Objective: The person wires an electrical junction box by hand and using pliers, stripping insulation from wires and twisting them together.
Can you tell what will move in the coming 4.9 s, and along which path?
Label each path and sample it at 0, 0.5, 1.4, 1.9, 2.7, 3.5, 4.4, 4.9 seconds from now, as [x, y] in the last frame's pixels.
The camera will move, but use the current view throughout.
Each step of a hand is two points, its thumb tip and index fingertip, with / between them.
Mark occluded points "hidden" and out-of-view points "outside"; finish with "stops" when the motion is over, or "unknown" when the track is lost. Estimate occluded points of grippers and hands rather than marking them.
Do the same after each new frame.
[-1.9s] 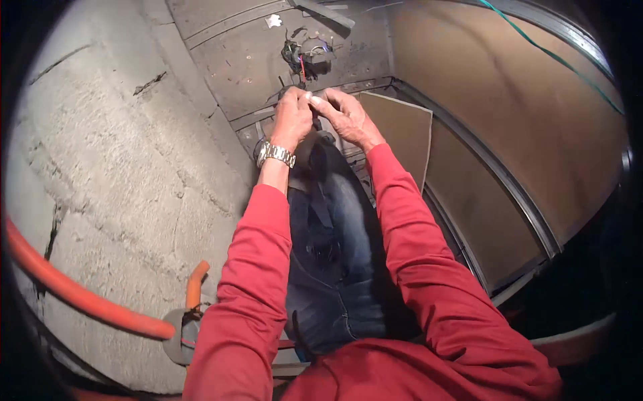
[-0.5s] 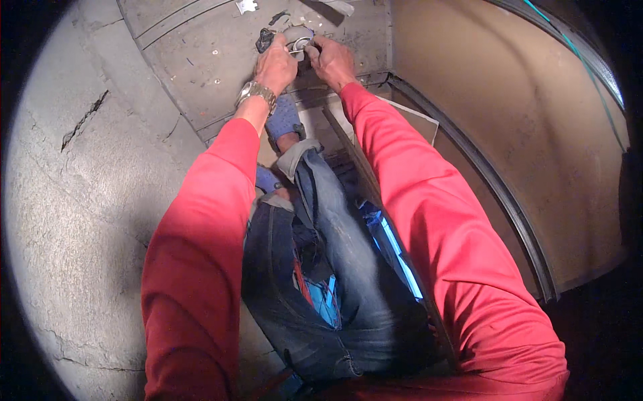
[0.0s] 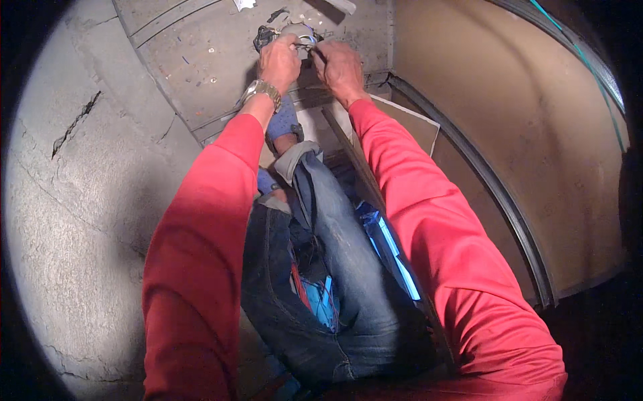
orange conduit with wires: hidden hidden [266, 225] [253, 206] [257, 208] [258, 207] [262, 206] [260, 212]
right hand: [314, 55]/[317, 51] [313, 44]/[314, 44] [305, 53]/[300, 56] [299, 51]/[303, 51] [307, 48]/[314, 52] [307, 56]/[310, 50] [310, 46]/[302, 50] [304, 52]/[309, 46]

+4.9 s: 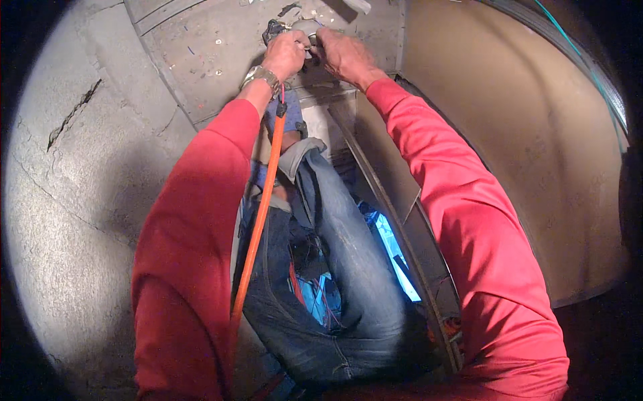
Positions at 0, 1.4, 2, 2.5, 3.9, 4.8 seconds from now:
orange conduit with wires: [262, 211] [279, 213] [269, 224] [266, 224] hidden [263, 287]
small, nearly empty tape roll: hidden hidden [324, 70] [318, 76] [332, 134] hidden
left hand: [301, 43]/[305, 43] [306, 49]/[307, 48] [302, 55]/[305, 50] [302, 54]/[305, 53] [317, 100]/[314, 87] outside
right hand: [317, 49]/[323, 42] [313, 51]/[320, 48] [320, 47]/[308, 53] [323, 47]/[310, 47] [335, 102]/[323, 108] unknown

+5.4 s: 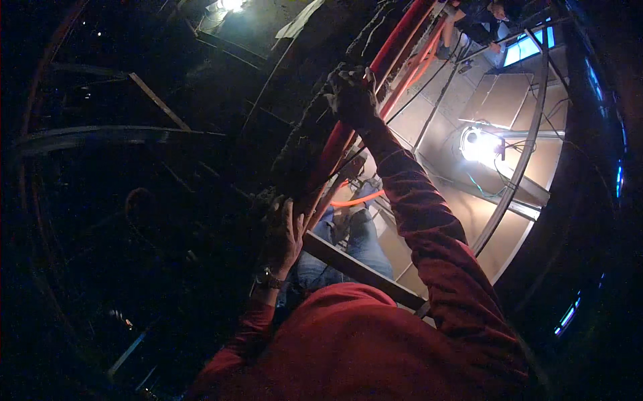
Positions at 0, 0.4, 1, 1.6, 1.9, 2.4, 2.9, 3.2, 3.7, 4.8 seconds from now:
black electrical tape roll: hidden hidden hidden hidden hidden hidden hidden [232, 218] [280, 148] [271, 122]
left hand: [302, 217]/[291, 200] [303, 218]/[291, 202] [308, 230]/[300, 214] [288, 235]/[282, 221] [286, 239]/[278, 224] [231, 227]/[220, 221] [232, 231]/[217, 224] [245, 230]/[225, 215] [292, 158]/[267, 130] [283, 155]/[260, 133]
right hand: [331, 94]/[332, 73] [335, 90]/[339, 76] [333, 76]/[340, 72] [337, 72]/[343, 70] [340, 73]/[348, 69] [342, 72]/[350, 68] [338, 74]/[347, 70] [340, 75]/[349, 72] [354, 70]/[352, 69] [302, 146]/[310, 127]

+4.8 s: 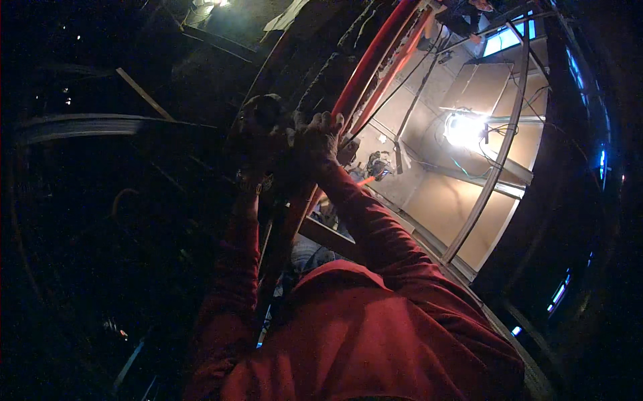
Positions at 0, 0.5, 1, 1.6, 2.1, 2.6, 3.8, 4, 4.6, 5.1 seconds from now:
orange conduit with wires: [366, 181] [366, 181] [366, 181] [366, 181] [366, 181] [366, 181] [342, 192] [338, 193] stops
black electrical tape roll: [264, 112] [311, 108] [311, 111] [313, 113] [313, 113] [313, 113] hidden hidden hidden hidden
red-handled pliers: hidden hidden hidden hidden hidden [391, 103] [392, 185] stops
left hand: [277, 144]/[254, 122] [307, 116]/[295, 90] [292, 132]/[283, 110] [297, 171]/[294, 152] [274, 183]/[279, 173] [273, 178]/[267, 165] [385, 167]/[383, 166] [384, 167]/[383, 163] [381, 167]/[383, 167] [382, 168]/[384, 168]
right hand: [295, 134]/[302, 116] [315, 147]/[323, 139] [303, 136]/[312, 121] [349, 34]/[352, 20] [369, 52]/[369, 38] [397, 86]/[396, 67] [386, 195]/[391, 190] [387, 197]/[391, 193] [392, 197]/[394, 194] [392, 192]/[393, 191]

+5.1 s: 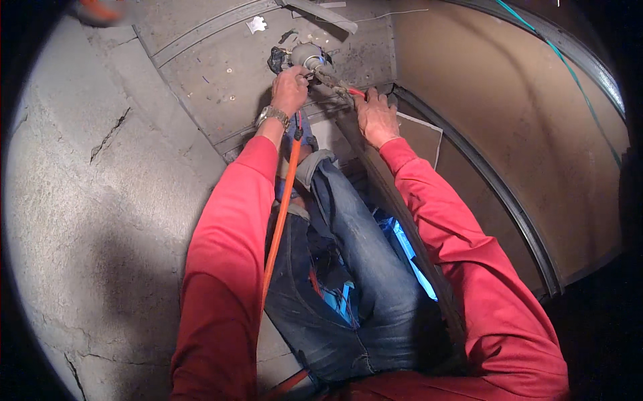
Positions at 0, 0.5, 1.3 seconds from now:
right hand: [361, 110]/[360, 100] [363, 110]/[362, 100] [340, 109]/[349, 105]

